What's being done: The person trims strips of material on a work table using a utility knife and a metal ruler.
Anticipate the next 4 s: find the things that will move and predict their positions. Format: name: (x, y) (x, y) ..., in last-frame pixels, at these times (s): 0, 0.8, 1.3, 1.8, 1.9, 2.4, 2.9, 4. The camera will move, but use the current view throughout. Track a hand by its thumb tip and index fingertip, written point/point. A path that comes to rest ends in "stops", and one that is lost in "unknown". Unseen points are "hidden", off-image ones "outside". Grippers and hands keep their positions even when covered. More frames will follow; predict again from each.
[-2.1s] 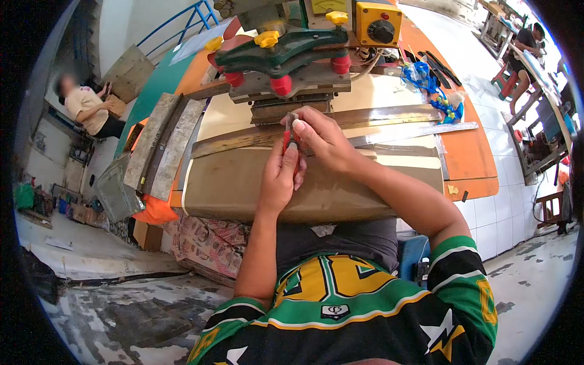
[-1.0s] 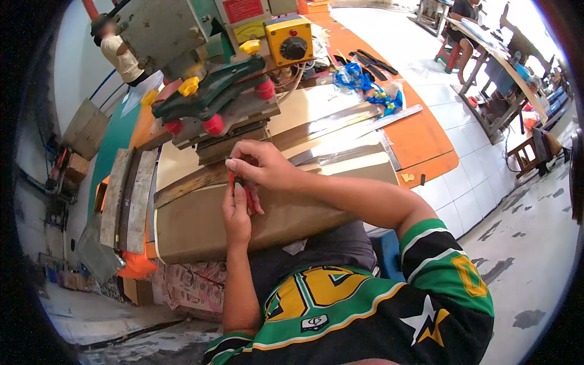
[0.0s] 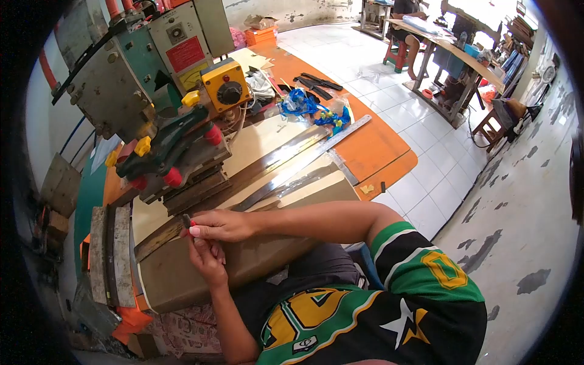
red utility knife: (194, 233) (204, 216) (197, 236) (192, 228) (190, 225) (193, 225) (189, 222) (192, 230)
left hand: (194, 238)/(201, 225) (194, 237)/(213, 229) (189, 241)/(193, 216) (188, 241)/(198, 215) (192, 241)/(199, 213) (197, 238)/(198, 213) (194, 231)/(194, 229) (185, 229)/(196, 235)
right hand: (194, 231)/(189, 238) (197, 197)/(196, 214) (194, 237)/(215, 250) (190, 232)/(214, 245) (186, 228)/(212, 242) (189, 232)/(210, 247) (191, 225)/(194, 224) (203, 266)/(187, 232)

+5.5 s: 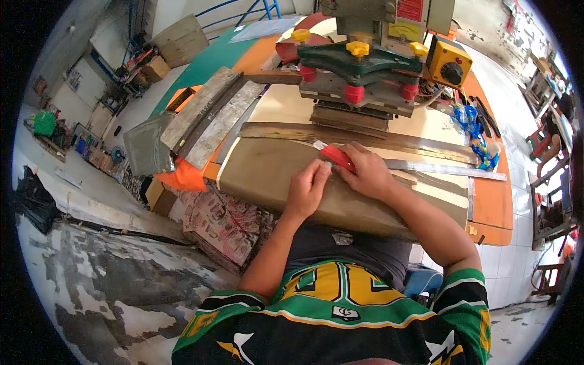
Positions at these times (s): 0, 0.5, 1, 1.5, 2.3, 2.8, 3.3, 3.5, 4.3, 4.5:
left hand: (327, 166)/(326, 173) (332, 171)/(328, 178) (331, 175)/(322, 182) (331, 181)/(325, 185) outside outside outside/(425, 363) outside/(420, 363) outside outside

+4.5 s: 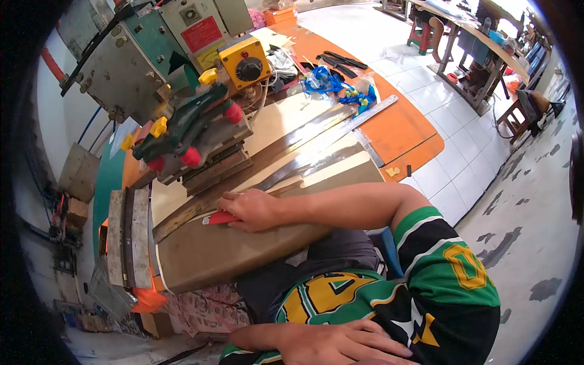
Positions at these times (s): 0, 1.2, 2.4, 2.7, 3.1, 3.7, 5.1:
red utility knife: (223, 218) (216, 218) (216, 216) (216, 223) (217, 208) (217, 199) (201, 204)
left hand: outside (269, 289)/(272, 273) (210, 230)/(221, 235) (216, 231)/(223, 235) (236, 242)/(224, 230) unknown
right hand: (235, 225)/(226, 207) (224, 228)/(220, 211) (225, 224)/(215, 209) (226, 230)/(213, 216) (222, 215)/(214, 202) (219, 206)/(213, 192) (212, 215)/(199, 199)

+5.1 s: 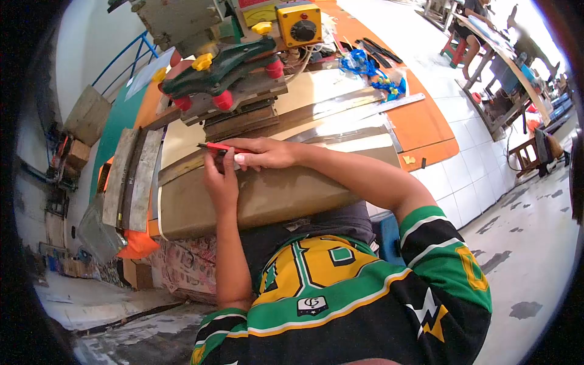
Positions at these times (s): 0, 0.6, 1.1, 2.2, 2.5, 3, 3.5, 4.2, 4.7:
red utility knife: (224, 148) (228, 150) (227, 146) (228, 146) (227, 154) (208, 165) (213, 158) (238, 158) (241, 162)
left hand: (229, 149)/(221, 149) (224, 152)/(222, 152) (221, 152)/(221, 152) (226, 156)/(230, 142) (227, 157)/(227, 141) (203, 163)/(206, 155) (205, 159)/(206, 148) (228, 163)/(241, 154) (225, 171)/(237, 149)
right hand: (236, 157)/(222, 143) (239, 169)/(225, 143) (240, 161)/(233, 142) (244, 153)/(249, 141) (246, 165)/(249, 153) (245, 161)/(247, 152) (244, 160)/(250, 151) (246, 161)/(253, 150) (243, 164)/(245, 149)

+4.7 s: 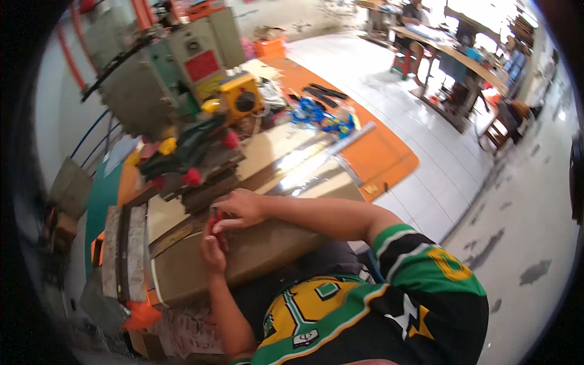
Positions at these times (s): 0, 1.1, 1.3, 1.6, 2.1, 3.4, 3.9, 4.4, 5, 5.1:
red utility knife: (217, 228) (216, 200) (215, 200) (212, 197) (211, 201) (208, 237) (210, 236) (208, 238) (209, 230) (208, 233)
red utility knife: hidden hidden hidden hidden hidden hidden hidden (371, 66) (335, 65) (329, 67)
left hand: (205, 238)/(213, 218) (207, 227)/(219, 225) (209, 226)/(220, 225) (212, 225)/(222, 225) (214, 225)/(224, 224) (193, 230)/(202, 233) (195, 230)/(207, 233) (189, 234)/(194, 238) (193, 223)/(202, 229) (193, 225)/(203, 231)
right hand: (219, 230)/(219, 217) (213, 211)/(216, 204) (213, 209)/(214, 205) (213, 207)/(216, 200) (215, 211)/(216, 204) (347, 62)/(341, 68) (397, 76)/(383, 91) (387, 52)/(380, 56) (341, 48)/(332, 62) (330, 54)/(327, 66)

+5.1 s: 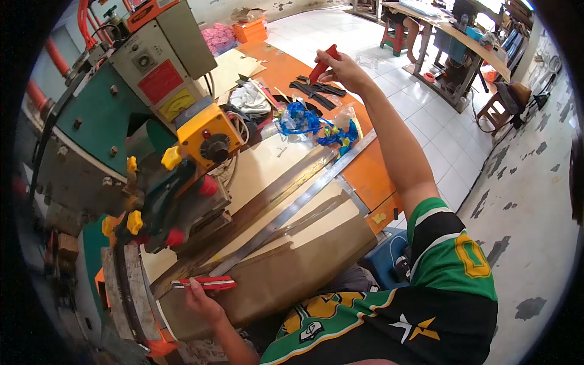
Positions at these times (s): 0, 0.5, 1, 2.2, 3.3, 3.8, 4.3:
red utility knife: (206, 284) (206, 284) (207, 284) (206, 284) (201, 288) (194, 292) (194, 298)
red utility knife: (323, 64) (313, 67) (306, 65) (301, 59) (160, 276) (168, 288) (182, 286)
left hand: (189, 280)/(200, 281) (190, 281)/(203, 282) (191, 281)/(202, 283) (193, 282)/(203, 284) (192, 286)/(203, 286) (186, 291)/(199, 291) (179, 296)/(197, 294)
right hand: (324, 48)/(320, 61) (323, 65)/(314, 62) (310, 71)/(304, 68) (308, 59)/(300, 75) (161, 279)/(173, 284) (163, 289)/(191, 294) (178, 285)/(189, 292)

